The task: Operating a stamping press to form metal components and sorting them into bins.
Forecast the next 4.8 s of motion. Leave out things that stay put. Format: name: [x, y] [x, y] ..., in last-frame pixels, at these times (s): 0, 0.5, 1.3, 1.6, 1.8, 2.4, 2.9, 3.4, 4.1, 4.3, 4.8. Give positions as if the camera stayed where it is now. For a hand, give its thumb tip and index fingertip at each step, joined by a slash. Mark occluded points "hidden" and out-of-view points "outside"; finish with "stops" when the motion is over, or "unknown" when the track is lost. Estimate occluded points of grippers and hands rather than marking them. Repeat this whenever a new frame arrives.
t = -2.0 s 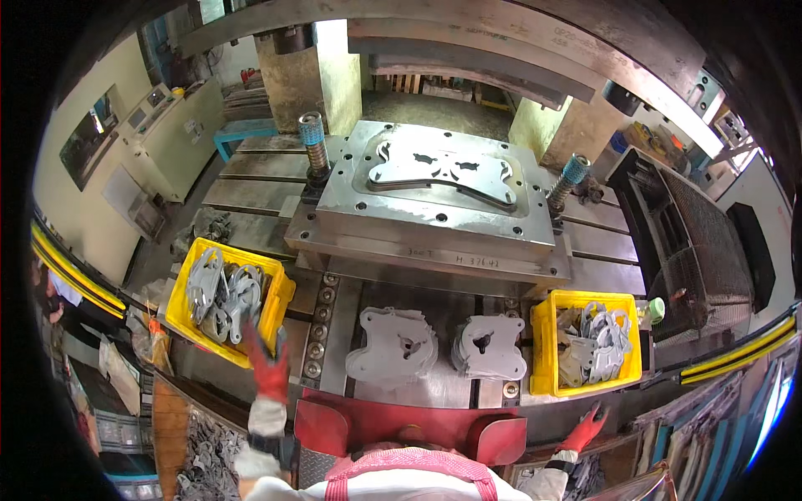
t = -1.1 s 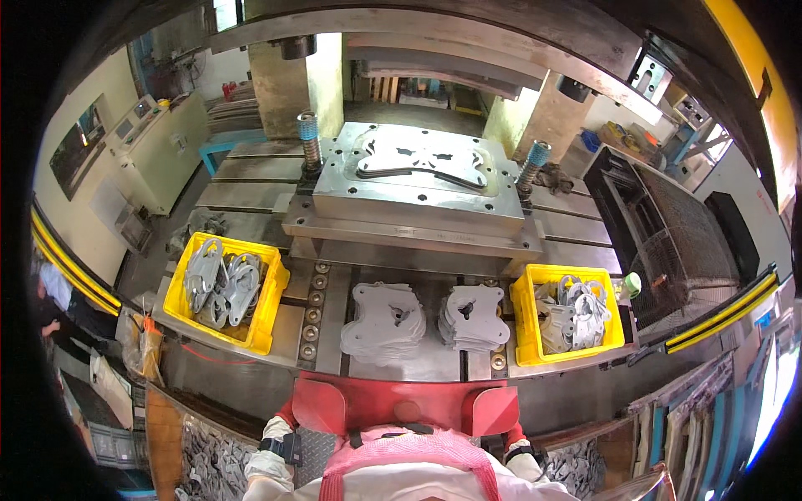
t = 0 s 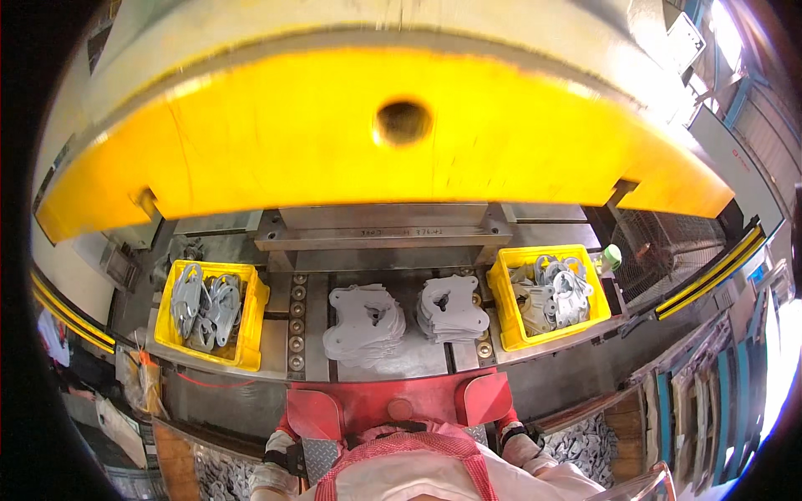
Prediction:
grey metal plate with cutouts: [352, 160] [352, 160] [352, 160] [354, 161] [346, 151] [183, 281] [205, 293] stops
grey metal plate with cutouts: [414, 158] [414, 158] [414, 158] [419, 160] [415, 152] [569, 277] [566, 283] stops
left hand: [294, 437]/[291, 435] [298, 438]/[294, 430] [339, 194]/[317, 166] [335, 182]/[322, 166] [328, 161]/[320, 160] [172, 317]/[164, 305] [325, 344]/[312, 315] [315, 326]/[310, 311] [319, 326]/[316, 314] [320, 326]/[317, 315] [327, 345]/[320, 313]
right hand: [492, 413]/[495, 409] [490, 413]/[495, 408] [447, 190]/[467, 167] [438, 182]/[452, 167] [446, 164]/[452, 164] [593, 299]/[596, 290] [499, 318]/[518, 299] [497, 305]/[499, 298] [500, 304]/[507, 296] [483, 312]/[488, 305] [485, 326]/[494, 314]

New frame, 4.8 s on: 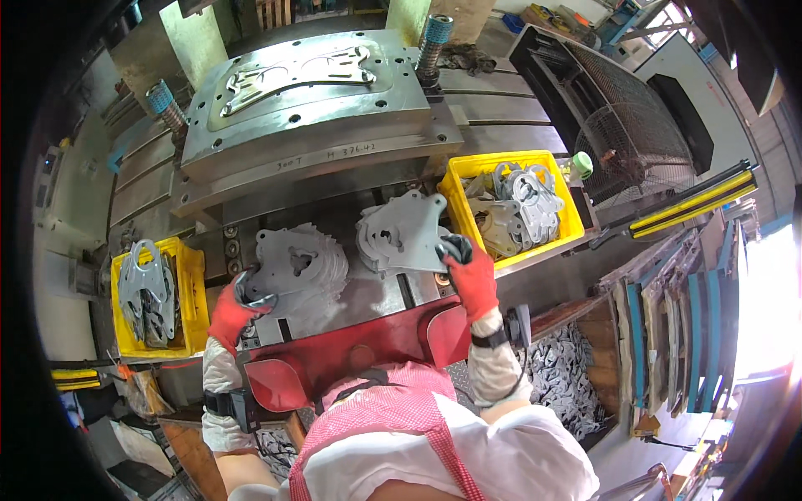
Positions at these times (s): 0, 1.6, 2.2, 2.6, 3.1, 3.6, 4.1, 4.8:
grey metal plate with cutouts: [288, 262] [249, 74] [257, 79] [256, 81] [265, 85] [271, 83] stops
grey metal plate with cutouts: [407, 234] [344, 43] [338, 50] [335, 51] [324, 61] [333, 61] stops
left hand: [267, 306]/[253, 269] [243, 110]/[225, 91] [254, 108]/[234, 93] [253, 109]/[231, 96] [253, 114]/[235, 95] [238, 126]/[208, 99] [243, 380]/[224, 380] [237, 366]/[223, 366]
right hand: [442, 256]/[452, 239] [381, 83]/[391, 58] [354, 82]/[371, 62] [357, 80]/[372, 67] [365, 86]/[373, 67] [406, 139]/[434, 96] [497, 315]/[504, 308] [473, 330]/[478, 323]

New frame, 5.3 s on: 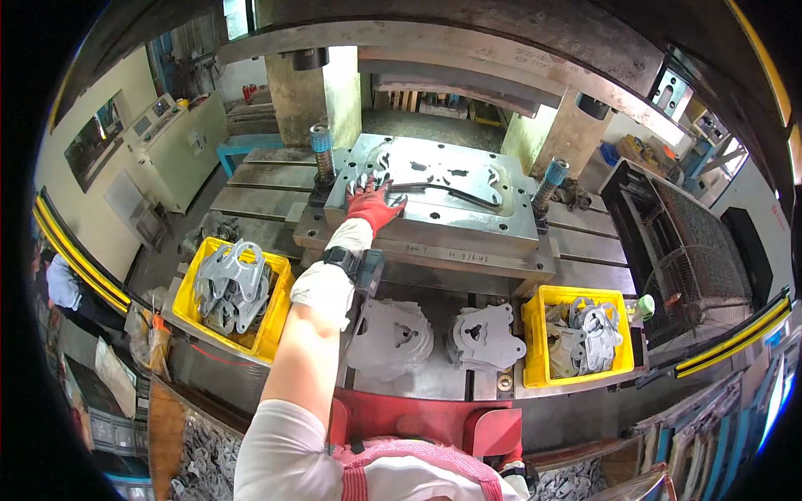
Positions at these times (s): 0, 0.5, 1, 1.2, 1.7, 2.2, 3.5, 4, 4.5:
grey metal plate with cutouts: [409, 170] [412, 170] [412, 170] [412, 170] [412, 170] [412, 170] [412, 170] [412, 160] [281, 250]
grey metal plate with cutouts: [470, 179] [470, 179] [470, 179] [470, 179] [470, 179] [470, 179] [470, 179] [481, 172] [561, 295]
left hand: [405, 204]/[387, 178] [283, 369]/[266, 352] [307, 427]/[304, 416] [302, 433]/[299, 422] [293, 438]/[291, 437] [299, 433]/[298, 427] [389, 198]/[370, 166] [366, 181]/[355, 179] [265, 344]/[273, 335]
right hand: [501, 438]/[507, 434] [501, 436]/[506, 432] [505, 445]/[511, 441] [505, 444]/[511, 439] [500, 440]/[507, 436] [500, 438]/[508, 435] [498, 211]/[518, 194] [499, 197]/[503, 191] [590, 328]/[594, 318]

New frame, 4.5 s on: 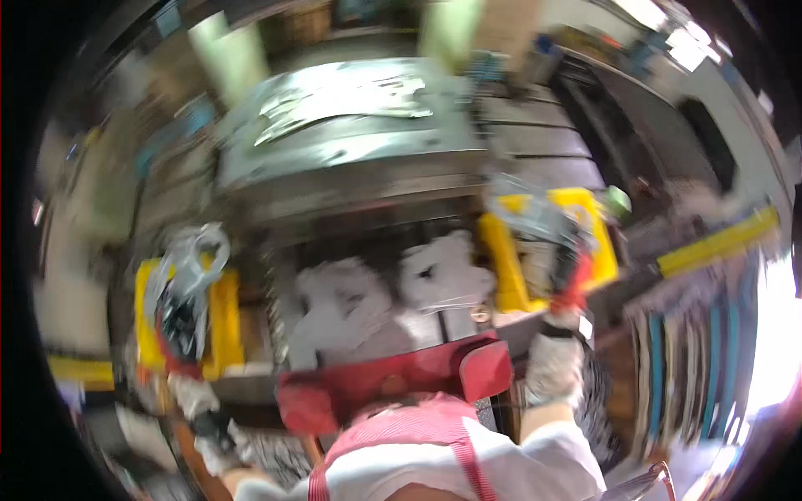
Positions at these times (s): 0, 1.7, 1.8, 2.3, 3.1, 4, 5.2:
grey metal plate with cutouts: [189, 266] [182, 291] stops
grey metal plate with cutouts: [533, 213] [583, 246] stops
grey metal plate with cutouts: [336, 307] [340, 296] [335, 299] [341, 308] [306, 93] [304, 96] [317, 104]
grey metal plate with cutouts: [444, 273] [461, 278] [460, 281] [464, 282] [414, 85] [411, 86] [398, 95]
left hand: [217, 375]/[221, 361] [309, 325]/[294, 297] [314, 331]/[296, 296] [326, 342]/[310, 306] [304, 131]/[285, 112] [308, 130]/[286, 115] [300, 144]/[279, 111]
right hand: [573, 247]/[576, 233] [495, 308]/[505, 284] [490, 321]/[500, 294] [484, 326]/[500, 295] [434, 125]/[447, 98] [421, 116]/[441, 102] [488, 259]/[506, 220]

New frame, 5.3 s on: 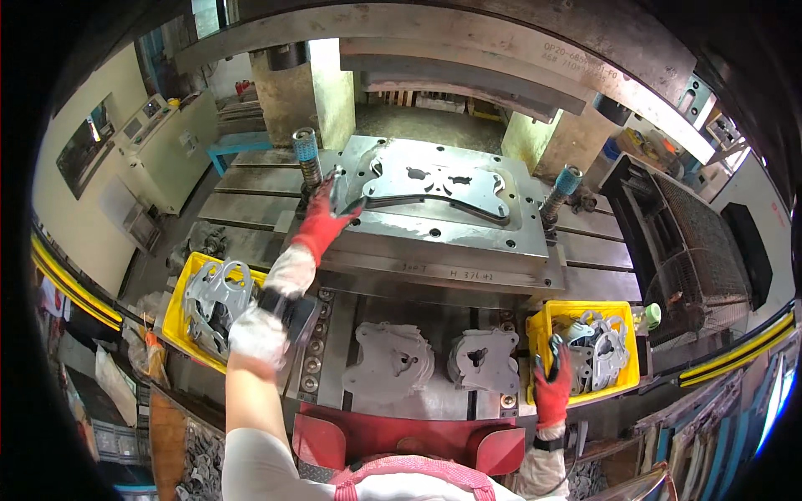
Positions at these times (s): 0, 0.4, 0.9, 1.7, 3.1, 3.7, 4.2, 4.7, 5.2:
left hand: [359, 210]/[335, 173] [385, 201]/[373, 172] [375, 194]/[379, 177] [382, 195]/[384, 176] [379, 198]/[369, 178] [377, 205]/[367, 179] [379, 190]/[366, 174] [398, 171]/[384, 162] [317, 221]/[316, 198]
right hand: [536, 369]/[560, 345] [541, 383]/[561, 363] [549, 380]/[559, 366] [556, 383]/[567, 369] [536, 349]/[549, 324] [431, 181]/[419, 182] [426, 183]/[423, 189] [424, 183]/[418, 190] [437, 207]/[427, 216]

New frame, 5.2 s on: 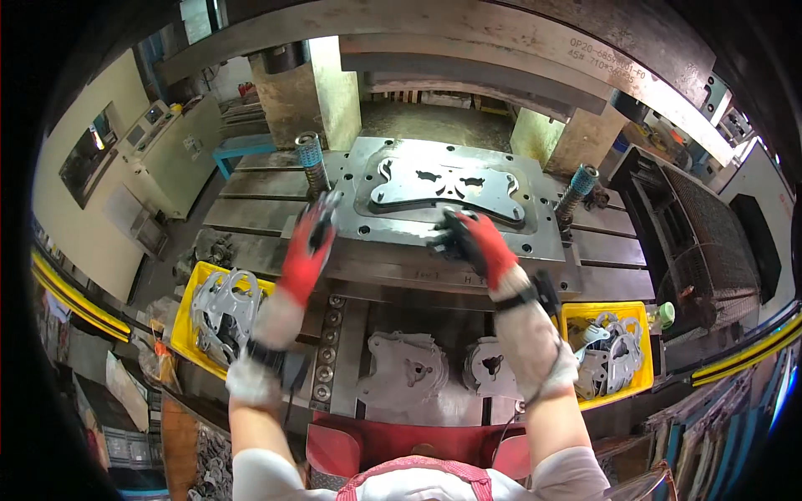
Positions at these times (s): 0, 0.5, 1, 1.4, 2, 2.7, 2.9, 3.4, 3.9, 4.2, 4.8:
left hand: [327, 229]/[325, 204] [298, 430]/[295, 430] [310, 458]/[310, 447] [311, 460]/[313, 445] [309, 451]/[308, 444] [306, 449]/[304, 447] [307, 448]/[305, 445] [310, 448]/[306, 443] [306, 444]/[301, 435] [274, 396]/[242, 380] [387, 204]/[375, 181]
right hand: [454, 212]/[443, 222] [599, 435]/[601, 432] [524, 450]/[524, 444] [524, 453]/[527, 446] [519, 451]/[521, 444] [520, 449]/[520, 444] [519, 449]/[519, 444] [520, 447]/[519, 442] [528, 446]/[523, 440] [598, 397]/[617, 382] [502, 222]/[524, 200]

